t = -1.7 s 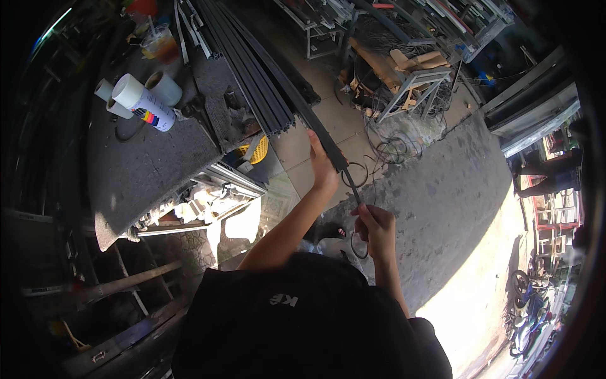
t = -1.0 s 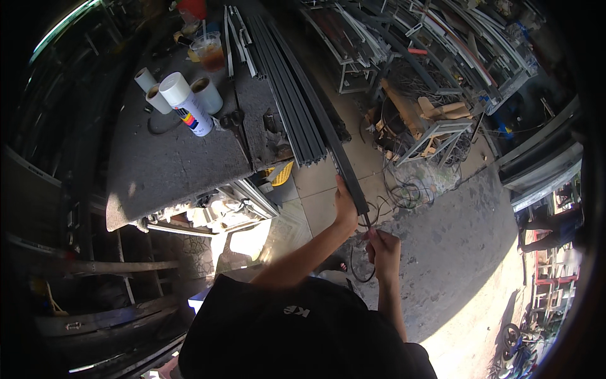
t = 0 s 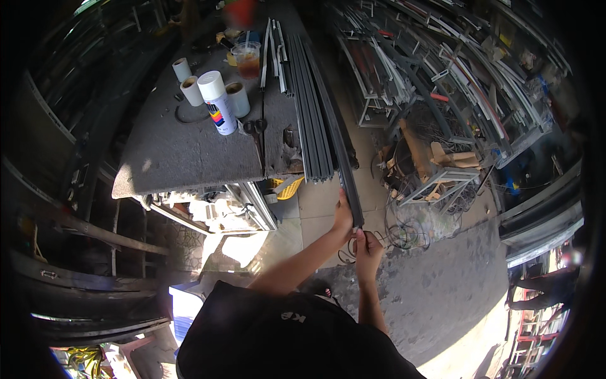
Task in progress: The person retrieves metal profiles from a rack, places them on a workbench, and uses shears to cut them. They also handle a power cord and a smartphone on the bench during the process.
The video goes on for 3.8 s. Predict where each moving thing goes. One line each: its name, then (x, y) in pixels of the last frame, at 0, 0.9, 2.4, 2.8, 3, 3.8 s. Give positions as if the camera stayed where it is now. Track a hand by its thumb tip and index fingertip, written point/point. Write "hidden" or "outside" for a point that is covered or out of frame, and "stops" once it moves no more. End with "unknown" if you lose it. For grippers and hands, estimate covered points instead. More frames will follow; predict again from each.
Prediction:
dark grey metal profile: (331, 125) (332, 127) (341, 146) stops
black-handled scissors: (257, 132) (257, 132) (307, 206) (382, 262) (412, 238) (375, 219)
left hand: (337, 188)/(354, 203) (335, 187)/(352, 200) (276, 217)/(273, 217) (350, 253)/(350, 252) (348, 239)/(346, 235) (362, 247)/(362, 256)
right hand: (362, 230)/(354, 237) (363, 232)/(353, 243) (388, 258)/(397, 248) (393, 268)/(396, 255) (413, 251)/(418, 247) (383, 230)/(402, 223)

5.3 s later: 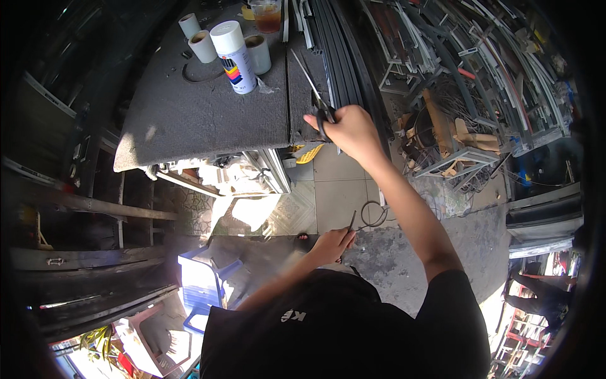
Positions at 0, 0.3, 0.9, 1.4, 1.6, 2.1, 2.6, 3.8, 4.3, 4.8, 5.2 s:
dark grey metal profile: (360, 85) (360, 85) (360, 85) (360, 85) (366, 63) (360, 57) (360, 66) stops
dark grey metal profile: hidden hidden hidden hidden hidden hidden hidden (352, 69) (358, 115) stops
black rubber seal strip: (351, 224) (341, 217) (391, 223) (330, 217) (321, 214) (352, 195) (396, 247) (401, 239) (384, 222) (380, 232) (373, 241)
black-handled scissors: (319, 102) (289, 92) (291, 108) stops
left hand: (352, 233)/(347, 242) (343, 224)/(338, 234) (347, 226)/(342, 232) (329, 223)/(325, 233) (321, 216)/(318, 227) (353, 206)/(348, 219) (381, 252)/(381, 254) (369, 137)/(370, 131) (375, 189)/(373, 187) (358, 206)/(374, 197) (358, 208)/(375, 199)
right hand: (312, 128)/(337, 140) (281, 103)/(300, 116) (313, 112)/(320, 119) (381, 184)/(389, 179) (391, 141)/(396, 135) (389, 129)/(393, 124) (398, 249)/(379, 250) (401, 234)/(385, 229) (375, 216)/(363, 220) (373, 221)/(359, 229) (375, 220)/(359, 227)

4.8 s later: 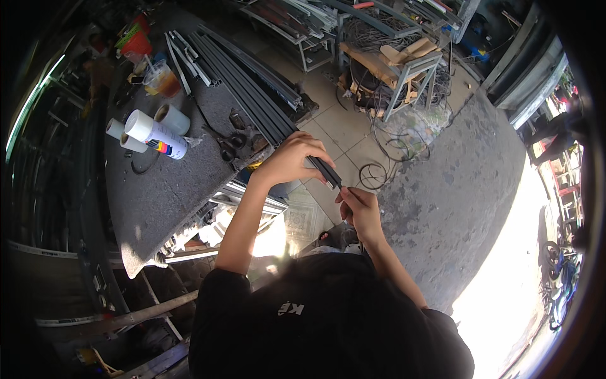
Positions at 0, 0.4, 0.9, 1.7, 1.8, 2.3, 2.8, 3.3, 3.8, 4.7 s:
black rubber seal strip: (347, 193) (346, 205) (343, 188) (355, 201) (362, 209) (355, 201) (352, 187) (355, 197) (365, 209) (349, 191)
right hand: (343, 187)/(336, 202) (343, 185)/(334, 201) (339, 188)/(340, 201) (370, 217)/(375, 213) (377, 228)/(377, 229) (358, 207)/(362, 206) (343, 188)/(341, 197) (356, 203)/(351, 214) (375, 225)/(374, 230) (345, 180)/(343, 193)

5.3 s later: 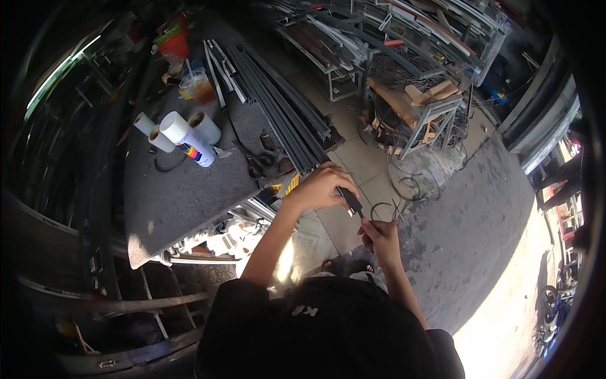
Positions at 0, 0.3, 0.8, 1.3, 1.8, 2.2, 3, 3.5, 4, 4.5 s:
black rubber seal strip: (364, 220) (372, 223) (366, 214) (369, 213) (370, 211) (364, 213) (362, 199) (362, 199) (352, 203) (355, 202)
black-handled scissors: (254, 160) (254, 160) (254, 160) (254, 160) (254, 160) (254, 160) (243, 171) (375, 159) (393, 185) (363, 174)
left hand: (346, 207)/(354, 196) (345, 206)/(353, 193) (348, 207)/(356, 195) (348, 206)/(357, 193) (348, 204)/(356, 194) (347, 200)/(353, 185) (253, 185)/(240, 180) (376, 197)/(361, 186) (362, 209)/(365, 217) (366, 208)/(367, 218)
right hand: (364, 221)/(360, 235) (374, 225)/(377, 225) (361, 210)/(357, 221) (360, 204)/(357, 224) (360, 207)/(352, 221) (358, 202)/(349, 215) (383, 159)/(377, 167) (382, 186)/(374, 184) (404, 183)/(403, 188) (365, 186)/(385, 175)

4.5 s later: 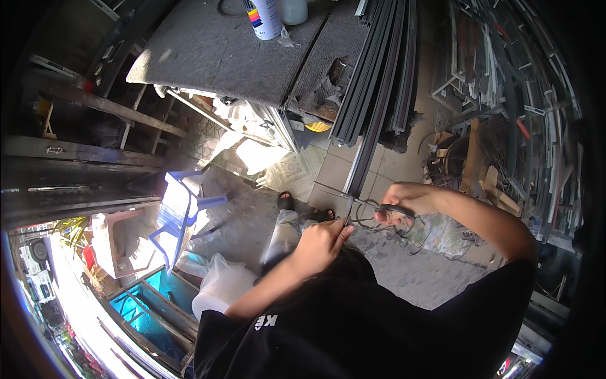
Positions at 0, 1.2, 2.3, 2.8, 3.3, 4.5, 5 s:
black rubber seal strip: (348, 212) (343, 193) (269, 199) (288, 209) (327, 213) (353, 189) (340, 197)
black-handled scissors: (381, 207) (394, 209) (324, 54) stops
left hand: (350, 227)/(341, 234) (342, 188)/(332, 195) (33, 96)/(46, 122) (98, 76)/(122, 94) (228, 104)/(238, 151) (336, 147)/(355, 141) (338, 149)/(352, 152)
right hand: (371, 216)/(396, 225) (375, 220)/(391, 210) (360, 226)/(361, 225) (365, 248)/(364, 245) (368, 237)/(373, 230) (354, 193)/(337, 192) (341, 202)/(324, 201)

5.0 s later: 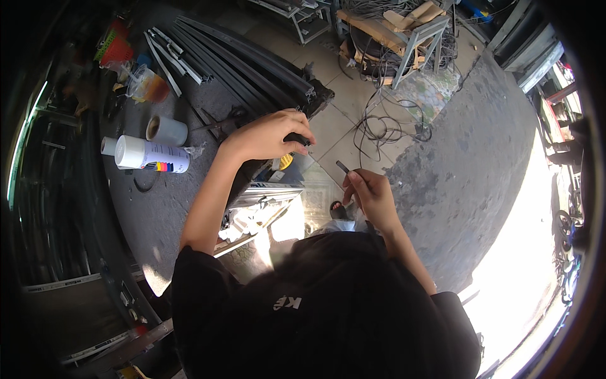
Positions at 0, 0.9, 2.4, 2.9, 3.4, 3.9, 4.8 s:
dark grey metal profile: (237, 87) (267, 115) (256, 103) (255, 90) (265, 92) (265, 92) (273, 93)
black rubber seal strip: (346, 171) (349, 189) (346, 198) (365, 180) (331, 174) (350, 203) (342, 190)
left hand: (304, 154)/(313, 143) (329, 182)/(334, 166) (323, 180)/(329, 165) (312, 169)/(324, 162) (322, 175)/(328, 166) (324, 179)/(330, 167) (323, 175)/(331, 170)
right hand: (351, 172)/(344, 187) (355, 193)/(350, 208) (356, 207)/(349, 224) (374, 193)/(370, 208) (331, 175)/(324, 196) (360, 214)/(356, 227) (343, 196)/(339, 204)

